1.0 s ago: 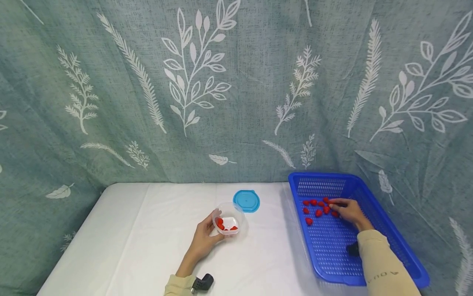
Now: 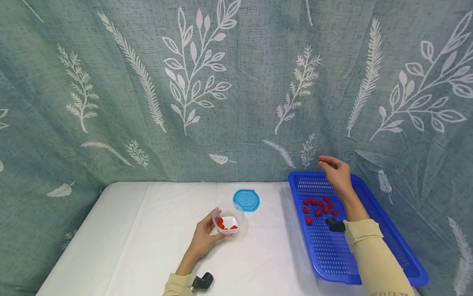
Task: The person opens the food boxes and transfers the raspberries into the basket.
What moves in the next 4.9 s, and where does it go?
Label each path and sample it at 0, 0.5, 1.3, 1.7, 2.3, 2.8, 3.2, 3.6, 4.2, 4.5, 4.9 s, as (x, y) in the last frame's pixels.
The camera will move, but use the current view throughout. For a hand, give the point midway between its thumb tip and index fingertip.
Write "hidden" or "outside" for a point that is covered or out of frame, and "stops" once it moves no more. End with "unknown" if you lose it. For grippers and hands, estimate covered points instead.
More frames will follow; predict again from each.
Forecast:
right hand: (322, 159) (299, 143) (246, 192) (237, 213) (237, 224) (237, 224) (238, 225) (235, 220) stops

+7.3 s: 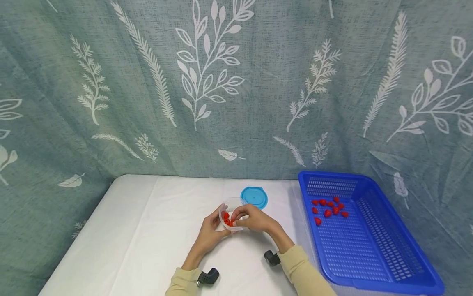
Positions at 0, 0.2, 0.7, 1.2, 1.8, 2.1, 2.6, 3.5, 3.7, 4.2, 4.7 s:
red raspberry: hidden (231, 223) (235, 222) (238, 214) (250, 206) (278, 190) (319, 174) (311, 199) stops
right hand: (239, 220) (239, 220) (240, 218) (243, 212) (254, 206) (281, 191) (318, 174) (313, 199) (312, 199) (313, 182) (291, 154)

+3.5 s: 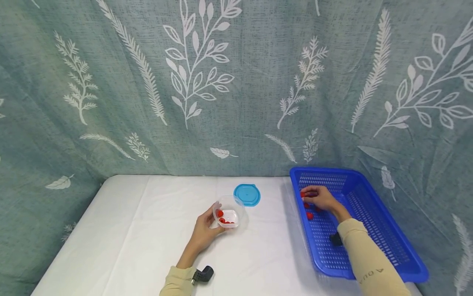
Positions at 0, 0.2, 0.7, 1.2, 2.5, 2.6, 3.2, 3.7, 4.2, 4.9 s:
right hand: (305, 195) (304, 195) (304, 178) (281, 150) (232, 211) (231, 211) (230, 215) (230, 215) (230, 216) (233, 213)

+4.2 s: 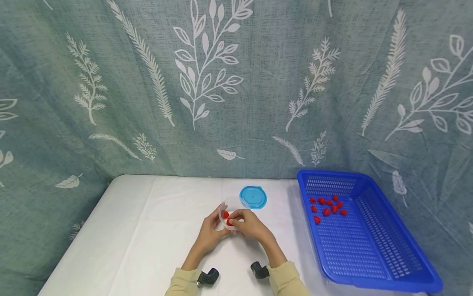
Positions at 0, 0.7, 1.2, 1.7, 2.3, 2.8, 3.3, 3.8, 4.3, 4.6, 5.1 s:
red raspberry: (230, 222) (234, 220) (238, 217) (241, 206) (274, 169) (307, 169) (318, 185) (322, 198) (321, 207) stops
right hand: (236, 218) (239, 216) (241, 214) (245, 205) (277, 170) (309, 168) (321, 184) (323, 197) (323, 206) stops

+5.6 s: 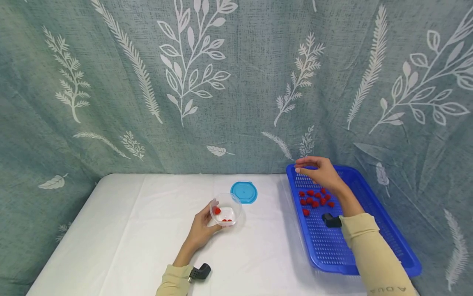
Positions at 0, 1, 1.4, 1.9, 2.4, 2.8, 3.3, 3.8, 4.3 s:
red raspberry: hidden hidden hidden (229, 220) (229, 220) (229, 219) (229, 219) (228, 216) (230, 210)
right hand: (299, 166) (241, 179) (235, 194) (234, 210) (234, 216) (234, 217) (233, 218) (232, 214) (234, 208)

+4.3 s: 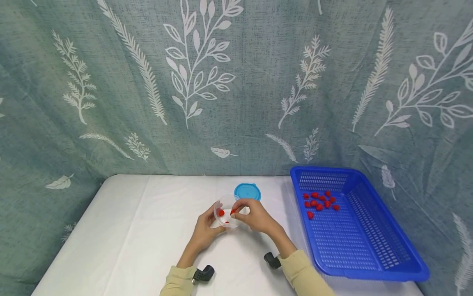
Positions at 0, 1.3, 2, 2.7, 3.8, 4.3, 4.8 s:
red raspberry: (234, 212) (301, 179) (322, 189) (328, 206) (320, 217) stops
right hand: (238, 210) (304, 178) (324, 185) (330, 205) (327, 211) (320, 187) (287, 172)

